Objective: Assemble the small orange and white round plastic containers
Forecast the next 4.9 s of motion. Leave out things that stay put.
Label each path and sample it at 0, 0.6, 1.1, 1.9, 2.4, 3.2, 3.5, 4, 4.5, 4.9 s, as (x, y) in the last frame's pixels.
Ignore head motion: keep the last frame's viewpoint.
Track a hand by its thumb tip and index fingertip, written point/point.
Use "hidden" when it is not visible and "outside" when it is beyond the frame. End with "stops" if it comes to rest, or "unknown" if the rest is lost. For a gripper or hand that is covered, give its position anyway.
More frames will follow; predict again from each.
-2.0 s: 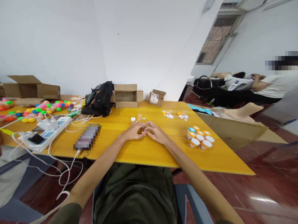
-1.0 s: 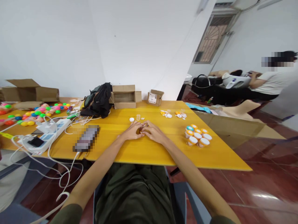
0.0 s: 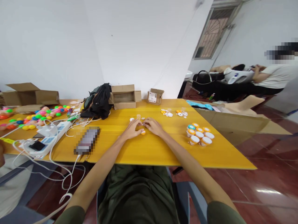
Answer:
small white plastic gear piece: hidden (144, 124) (141, 124) (142, 126) (142, 126) (145, 127) (146, 128) stops
left hand: (142, 130)/(142, 127) (138, 125)/(141, 126) (137, 126)/(141, 122) (138, 128)/(143, 124) (139, 127)/(143, 126) (143, 128)/(147, 125) (143, 129)/(148, 126) stops
right hand: (143, 125)/(141, 126) (144, 124)/(142, 124) (142, 125)/(138, 125) (144, 127)/(140, 129) (145, 126)/(140, 128) (148, 128)/(142, 126) (148, 129)/(143, 127) (147, 129)/(143, 128) (148, 129)/(144, 129) (150, 130)/(145, 130)

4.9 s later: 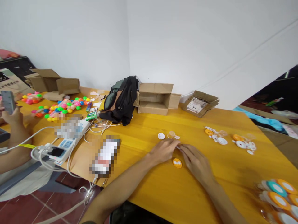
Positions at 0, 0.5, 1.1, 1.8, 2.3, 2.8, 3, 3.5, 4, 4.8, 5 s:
small white plastic gear piece: (178, 147) (175, 147) (174, 147) (173, 146) (173, 146) (174, 146) (173, 145) (174, 145) (174, 145) (173, 141) (172, 140)
left hand: (171, 148)/(180, 146) (153, 158)/(158, 150) (116, 154)/(112, 141) (115, 151)/(115, 141) (114, 155)/(111, 142) (106, 167)/(104, 153) (107, 168)/(105, 155) (108, 167)/(106, 152) (103, 175)/(105, 164) (104, 172)/(97, 158) (104, 173)/(96, 158)
right hand: (183, 151)/(174, 147) (183, 151)/(173, 146) (183, 151)/(173, 146) (182, 150)/(173, 145) (181, 150)/(172, 146) (182, 150)/(173, 145) (181, 150)/(172, 145) (181, 149)/(172, 145) (181, 149)/(173, 145) (179, 144)/(172, 143) (178, 143)/(172, 142)

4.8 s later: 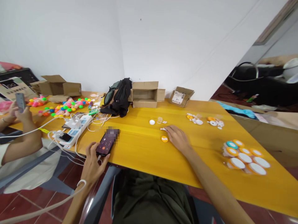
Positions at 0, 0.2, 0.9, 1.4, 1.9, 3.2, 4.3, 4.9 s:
left hand: (106, 154)/(99, 143) (106, 154)/(99, 143) (148, 140)/(150, 135) (163, 131)/(163, 133) (162, 131)/(163, 132) (161, 129)/(160, 132) stops
right hand: (168, 130)/(162, 130) (167, 129)/(162, 130) (165, 127)/(161, 127) (166, 126)/(163, 127) (165, 127)/(162, 127) (164, 127)/(159, 128) (163, 128)/(160, 130) (162, 129)/(160, 130)

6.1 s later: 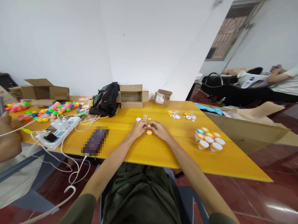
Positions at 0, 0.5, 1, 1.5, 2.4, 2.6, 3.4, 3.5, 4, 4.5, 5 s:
left hand: (147, 127)/(148, 129) (147, 127)/(148, 129) (147, 127)/(148, 129) (147, 126)/(148, 128) (146, 127)/(148, 128) (146, 126)/(148, 128) (146, 126)/(148, 128) (146, 127)/(149, 128) (113, 160)/(116, 149) (96, 156)/(92, 147) (95, 153)/(89, 144)

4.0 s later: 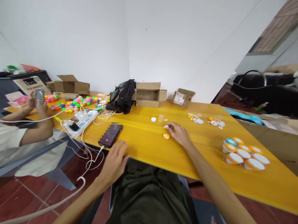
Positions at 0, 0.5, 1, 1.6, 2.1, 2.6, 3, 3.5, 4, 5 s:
left hand: (125, 155)/(128, 145) (110, 148)/(107, 139) (109, 146)/(104, 136) (108, 138)/(100, 130) (108, 139)/(101, 132) (110, 138)/(103, 130) (137, 139)/(139, 136) (164, 127)/(165, 127) stops

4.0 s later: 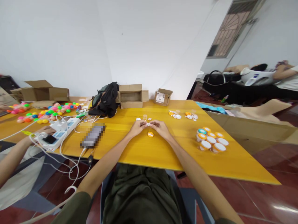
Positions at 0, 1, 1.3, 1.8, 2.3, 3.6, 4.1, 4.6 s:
white round plastic disc: (138, 119) (138, 119) (138, 119) (138, 119) (138, 120) (151, 133) stops
left hand: (150, 126)/(148, 126) (149, 126)/(149, 126) (150, 125)/(149, 126) (148, 124)/(148, 122) (140, 124)/(141, 118) (152, 136)/(152, 132) stops

